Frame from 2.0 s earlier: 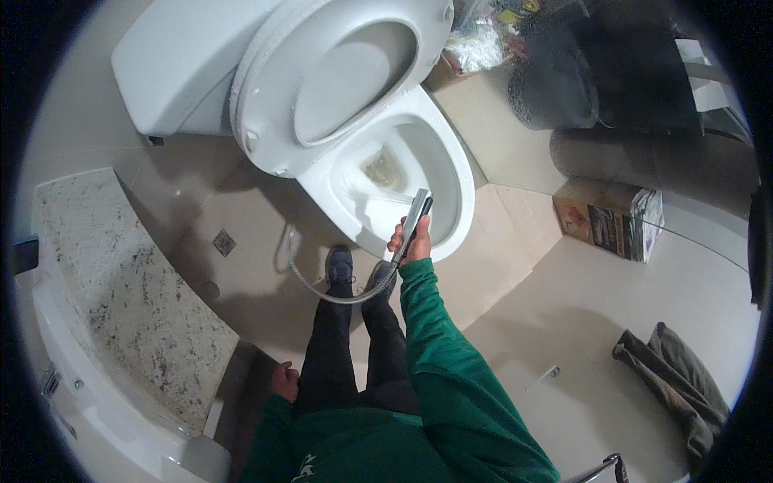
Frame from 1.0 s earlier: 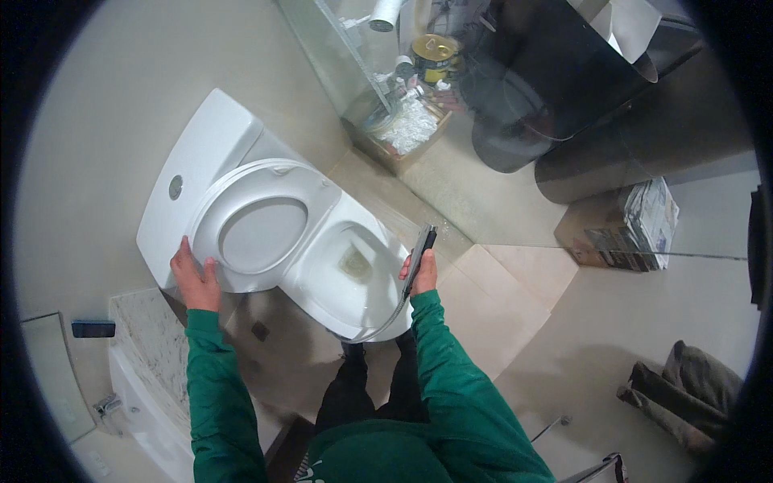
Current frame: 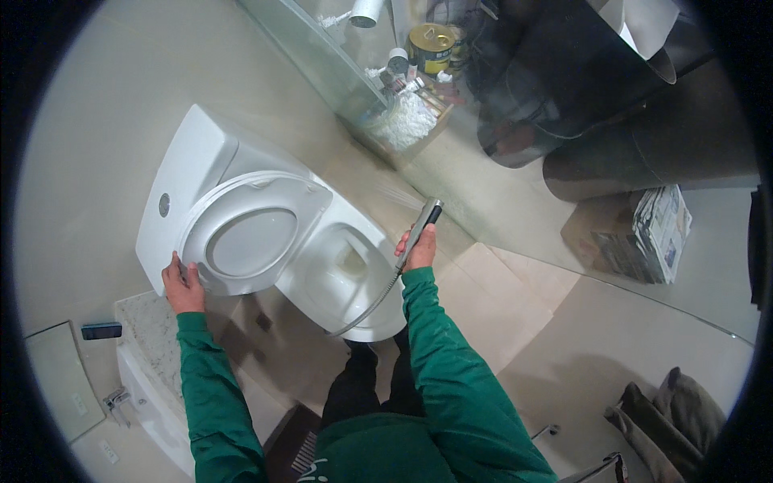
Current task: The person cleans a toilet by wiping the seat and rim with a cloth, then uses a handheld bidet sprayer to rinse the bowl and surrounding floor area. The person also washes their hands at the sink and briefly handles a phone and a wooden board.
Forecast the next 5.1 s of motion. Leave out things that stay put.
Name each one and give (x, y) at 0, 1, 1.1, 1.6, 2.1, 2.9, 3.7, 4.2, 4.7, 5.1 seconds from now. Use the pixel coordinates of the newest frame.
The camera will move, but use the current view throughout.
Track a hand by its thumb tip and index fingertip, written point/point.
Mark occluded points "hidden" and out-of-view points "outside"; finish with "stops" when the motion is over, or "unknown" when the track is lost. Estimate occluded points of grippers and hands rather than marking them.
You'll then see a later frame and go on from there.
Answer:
chrome handheld bidet sprayer: (422, 226) (382, 332) (366, 347) (341, 384) (320, 374) (363, 352) (374, 345) (397, 357) (328, 317) (311, 306)
white toilet seat ring: (254, 238) (335, 284) stops
left hand: (190, 266)/(175, 253) (351, 359)/(351, 353) (360, 357)/(363, 351) (327, 367)/(327, 358) (284, 312)/(280, 302) (310, 273)/(293, 260) (330, 241)/(316, 223) (390, 270)/(392, 250) (285, 303)/(277, 291) (250, 301)/(247, 291)
right hand: (435, 226)/(415, 228) (388, 341)/(377, 341) (372, 357)/(364, 353) (343, 392)/(343, 386) (323, 383)/(322, 372) (368, 363)/(362, 346) (378, 356)/(369, 343) (404, 370)/(390, 354) (335, 323)/(326, 315) (316, 313)/(306, 309)

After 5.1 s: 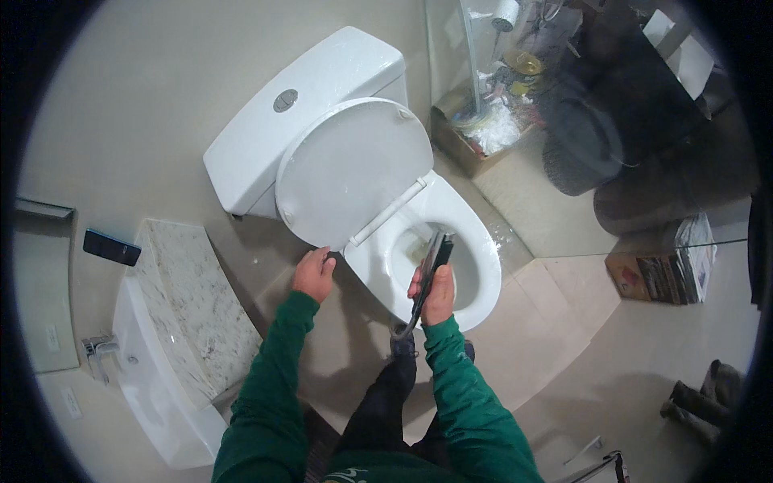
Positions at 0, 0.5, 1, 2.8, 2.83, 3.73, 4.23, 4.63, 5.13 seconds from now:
chrome handheld bidet sprayer: (435, 262) (465, 284) (452, 277) (395, 252) (383, 253) (310, 354) (370, 403) (381, 432) (339, 458)
white toilet lid: (353, 170) (353, 170) (365, 165) (427, 278) stops
left hand: (332, 259)/(328, 248) (383, 201)/(381, 196) (313, 163)/(308, 134) (416, 356)/(430, 364) (406, 357)/(421, 366) (379, 380)/(400, 382) (406, 429)/(403, 416) outside outside
right hand: (443, 268)/(424, 267) (481, 289)/(458, 281) (469, 283)/(443, 274) (406, 249)/(400, 263) (388, 245)/(384, 260) (314, 358)/(319, 360) (374, 405)/(369, 405) (389, 434)/(379, 431) (343, 463)/(339, 454)

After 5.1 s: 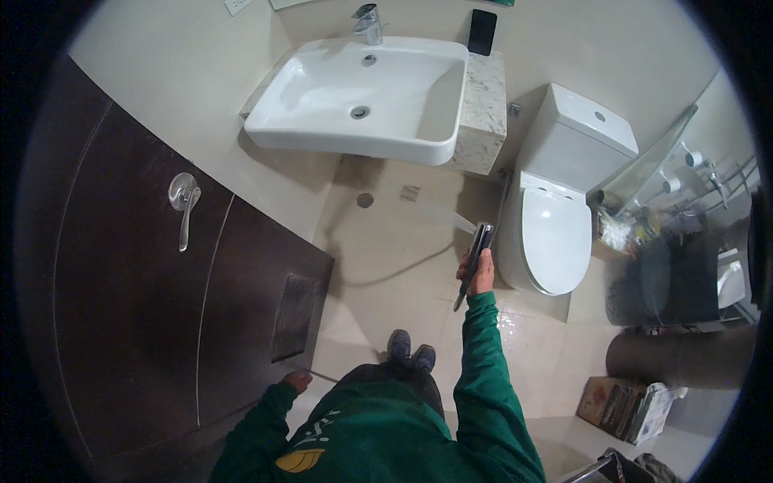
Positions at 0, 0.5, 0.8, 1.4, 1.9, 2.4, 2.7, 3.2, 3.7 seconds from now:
chrome handheld bidet sprayer: (477, 250) (462, 249) (479, 254) (435, 261) (412, 266) (381, 258) (386, 248) (470, 235) (520, 272)
left hand: (311, 380)/(309, 381) (315, 390)/(312, 387) (315, 397)/(313, 394) (329, 406)/(327, 407) (323, 394)/(321, 391) (306, 377)/(303, 374) (304, 370)/(302, 368) (295, 351)/(299, 350) (324, 327)/(325, 322)
right hand: (488, 250)/(470, 251) (471, 246)/(456, 254) (485, 252)/(475, 260) (443, 269)/(437, 269) (420, 274)/(417, 274) (389, 265)/(388, 264) (390, 256)/(395, 253) (468, 242)/(471, 242) (519, 273)/(511, 275)

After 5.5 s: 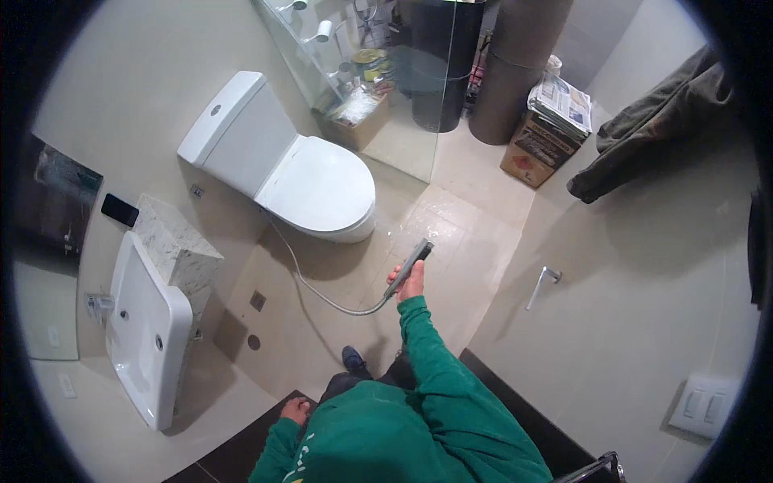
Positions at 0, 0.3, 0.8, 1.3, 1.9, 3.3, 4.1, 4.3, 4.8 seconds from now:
chrome handheld bidet sprayer: (414, 260) (442, 249) (441, 228) (428, 198) (418, 160) (331, 187) (388, 247) (390, 271) (386, 328)
left hand: (307, 404)/(305, 400) (317, 403)/(314, 399) (311, 379)/(308, 376) (298, 360)/(295, 357) (339, 355)/(333, 354) (346, 403)/(349, 408) (345, 421)/(347, 423) (336, 419)/(337, 418) (294, 431)/(293, 430)
right hand: (424, 259)/(406, 263) (453, 247)/(434, 248) (452, 228)/(435, 230) (438, 197)/(423, 201) (429, 155)/(412, 163) (335, 182)/(328, 194) (394, 242)/(387, 250) (398, 266)/(388, 273) (401, 325)/(377, 329)

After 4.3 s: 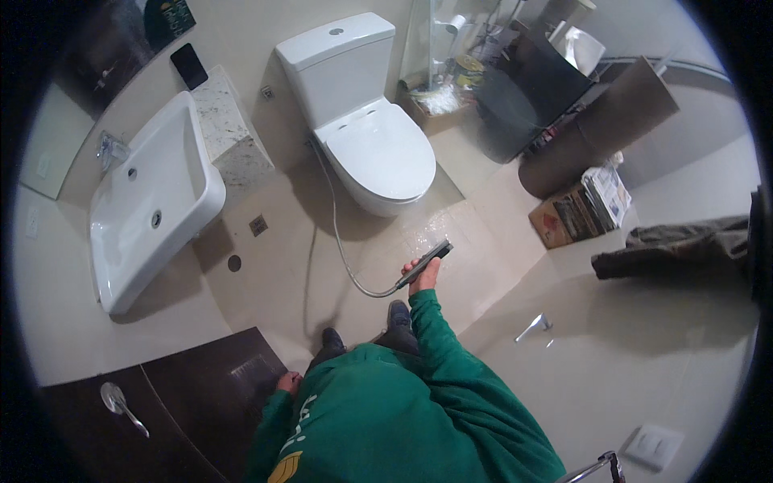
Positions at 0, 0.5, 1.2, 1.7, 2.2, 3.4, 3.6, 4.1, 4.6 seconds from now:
chrome handheld bidet sprayer: (429, 260) (397, 308) (425, 308) (383, 284) (345, 238) (272, 71) (269, 71) (265, 81) (264, 84)
left hand: (299, 376)/(298, 375) (248, 372)/(247, 370) (256, 364)/(254, 360) (260, 364)/(259, 361) (253, 354)/(253, 350) (196, 188)/(187, 189) (195, 187)/(188, 193) (192, 200)/(189, 207) (196, 209)/(193, 213)
right hand: (438, 259)/(425, 261) (412, 311)/(388, 305) (435, 312)/(420, 306) (396, 286)/(380, 286) (350, 239)/(339, 242) (266, 77)/(275, 66) (264, 78)/(272, 68) (261, 85)/(267, 73) (341, 40)/(341, 38)

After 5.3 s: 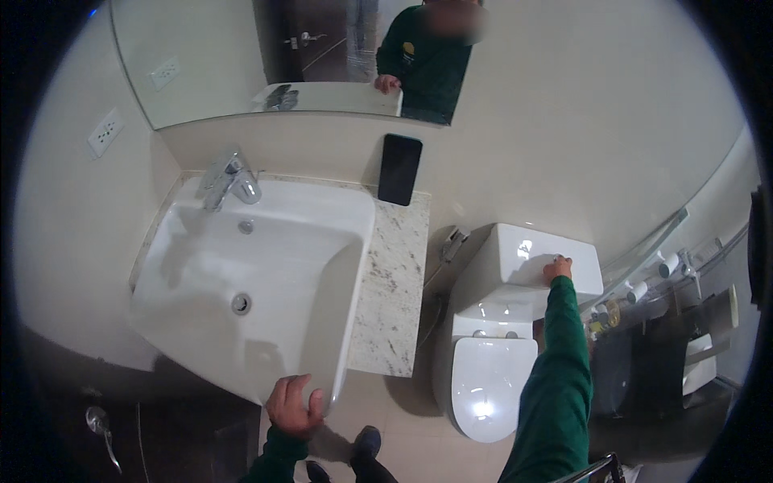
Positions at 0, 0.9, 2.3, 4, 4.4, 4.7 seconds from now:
black smartphone: (399, 169) (403, 170) outside hidden hidden hidden
dark brown door with chrome handle: (157, 435) (157, 435) (131, 457) hidden hidden hidden
left hand: (315, 393)/(305, 380) (325, 388)/(309, 378) (111, 405)/(102, 391) unknown
right hand: (548, 265)/(551, 255) (424, 172)/(421, 171) outside unknown

